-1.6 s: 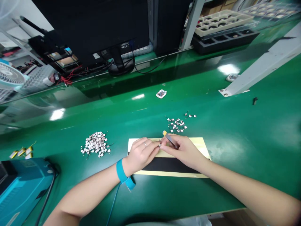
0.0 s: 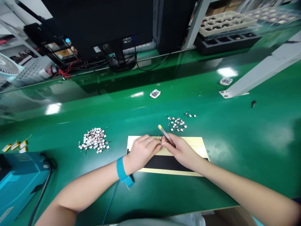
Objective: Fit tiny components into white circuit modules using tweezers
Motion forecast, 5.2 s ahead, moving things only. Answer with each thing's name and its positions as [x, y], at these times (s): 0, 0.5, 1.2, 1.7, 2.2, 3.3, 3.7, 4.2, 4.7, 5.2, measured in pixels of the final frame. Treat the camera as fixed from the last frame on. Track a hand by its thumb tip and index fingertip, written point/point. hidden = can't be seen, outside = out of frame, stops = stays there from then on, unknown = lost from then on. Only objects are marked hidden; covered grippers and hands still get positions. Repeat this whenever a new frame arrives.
metal tweezers with yellow end: [166, 135] [173, 132] [178, 127] [154, 160] [152, 162] [174, 134] [173, 135] [171, 134] [176, 136] [164, 151]
tiny white wired component: hidden hidden [149, 146] hidden hidden [160, 141] [160, 143] [160, 143] hidden hidden
left hand: [162, 145]/[159, 145] [161, 145]/[159, 145] [150, 141]/[148, 139] [155, 142]/[154, 143] [160, 136]/[160, 136] [159, 145]/[159, 139] [160, 147]/[161, 143] [162, 146]/[162, 141] [110, 131]/[109, 128] [131, 126]/[131, 128]
right hand: [162, 141]/[164, 145] [162, 140]/[165, 144] [173, 134]/[177, 136] [158, 160]/[155, 152] [162, 160]/[157, 158] [161, 143]/[163, 145] [160, 144]/[165, 147] [160, 143]/[162, 142] [169, 138]/[170, 140] [162, 151]/[158, 151]

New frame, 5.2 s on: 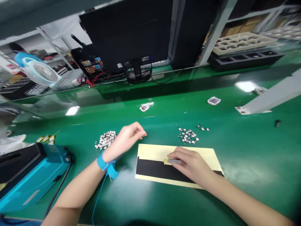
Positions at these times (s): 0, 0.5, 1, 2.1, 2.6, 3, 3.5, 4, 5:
metal tweezers with yellow end: [174, 161] [159, 171] [184, 143] [185, 145] [186, 148] [188, 142] [161, 169] [173, 160] [182, 144]
tiny white wired component: [145, 135] [169, 139] [169, 139] [173, 148] hidden hidden hidden hidden hidden
tiny white wired component: hidden hidden hidden hidden hidden hidden [154, 140] [166, 140] [169, 150]
left hand: [145, 132]/[144, 135] [171, 142]/[168, 136] [170, 143]/[170, 141] [172, 153]/[175, 142] [176, 157]/[182, 145] [124, 144]/[123, 140] [154, 142]/[152, 143] [167, 143]/[169, 137] [169, 153]/[168, 150]
right hand: [173, 162]/[168, 161] [172, 170]/[167, 168] [174, 149]/[175, 151] [173, 151]/[177, 154] [175, 152]/[183, 156] [182, 143]/[186, 144] [167, 166]/[167, 162] [168, 161]/[171, 161] [169, 152]/[173, 155]

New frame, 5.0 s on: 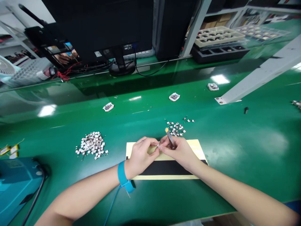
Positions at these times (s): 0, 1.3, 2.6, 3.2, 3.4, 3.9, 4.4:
metal tweezers with yellow end: [170, 138] [196, 137] [190, 155] [190, 157] [189, 153] [190, 154] [188, 149]
white circuit module: [108, 107] [105, 105] [155, 149] [157, 150] [158, 149] [158, 150] [157, 147]
left hand: [158, 148]/[158, 146] [112, 108]/[108, 103] [162, 158]/[159, 142] [162, 158]/[158, 157] [162, 159]/[155, 156] [162, 161]/[155, 157] [162, 158]/[154, 155]
right hand: [159, 147]/[163, 150] [187, 129]/[195, 147] [173, 164]/[169, 154] [170, 168]/[170, 157] [169, 163]/[169, 152] [168, 161]/[166, 155] [169, 156]/[168, 151]

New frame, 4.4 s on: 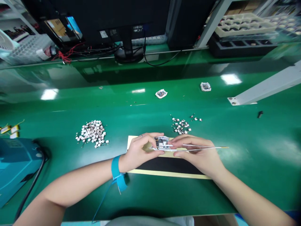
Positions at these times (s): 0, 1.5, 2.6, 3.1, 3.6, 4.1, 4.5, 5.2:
metal tweezers with yellow end: [195, 148] [206, 160] [208, 164] [204, 160] [204, 160] [208, 163] [208, 164] [208, 148]
white circuit module: [162, 143] [162, 150] [162, 150] [161, 149] [160, 148] [162, 149] [161, 150] [158, 144]
left hand: [164, 154]/[156, 150] [165, 161]/[161, 153] [164, 163]/[160, 147] [165, 162]/[160, 147] [165, 162]/[159, 147] [164, 162]/[159, 157] [165, 163]/[159, 152] [162, 151]/[157, 146]
right hand: [173, 153]/[172, 148] [175, 162]/[177, 158] [176, 163]/[177, 162] [175, 161]/[177, 158] [175, 162]/[178, 160] [176, 164]/[178, 163] [177, 163]/[178, 163] [181, 151]/[189, 148]

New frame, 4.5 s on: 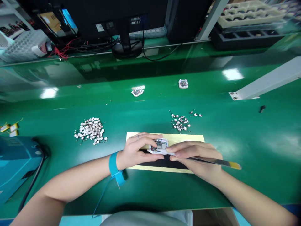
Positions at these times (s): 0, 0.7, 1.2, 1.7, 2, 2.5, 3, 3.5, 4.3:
metal tweezers with yellow end: [206, 160] [207, 144] [195, 145] [186, 144] [189, 144] [195, 137] [198, 141] [201, 146] [204, 149]
white circuit module: [159, 146] [155, 140] [103, 82] [95, 86] stops
white circuit module: [137, 92] [137, 92] [137, 92] [129, 89] [128, 91] [166, 140] [169, 142] [172, 141] [170, 139]
left hand: [163, 159]/[157, 148] [160, 148]/[155, 143] [112, 89]/[108, 86] [133, 95]/[132, 89] [131, 97]/[130, 88] [161, 148]/[162, 130] [162, 150]/[164, 136] [162, 149]/[164, 137] [162, 148]/[158, 148]
right hand: [175, 160]/[175, 159] [179, 147]/[187, 144] [172, 149]/[173, 147] [169, 147]/[168, 146] [169, 146]/[169, 144] [175, 146]/[176, 138] [176, 148]/[178, 142] [175, 150]/[178, 146] [175, 152]/[180, 149]

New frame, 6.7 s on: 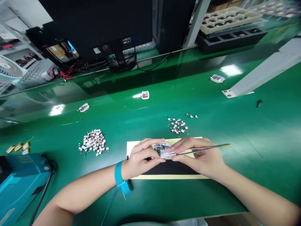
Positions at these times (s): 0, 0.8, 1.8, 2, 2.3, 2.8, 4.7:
metal tweezers with yellow end: [198, 149] [207, 155] [211, 162] [210, 161] [208, 159] [208, 160] [190, 164]
white circuit module: [162, 150] [161, 151] [162, 150] [161, 150] [160, 151] [159, 151] [101, 105]
left hand: [164, 161]/[160, 160] [165, 163]/[158, 156] [165, 163]/[158, 154] [164, 164]/[158, 152] [165, 164]/[158, 151] [164, 165]/[159, 153] [132, 104]/[126, 95]
right hand: [172, 158]/[176, 154] [175, 161]/[178, 159] [176, 163]/[177, 162] [176, 163]/[177, 162] [176, 162]/[177, 161] [175, 163]/[176, 160] [173, 163]/[172, 161]

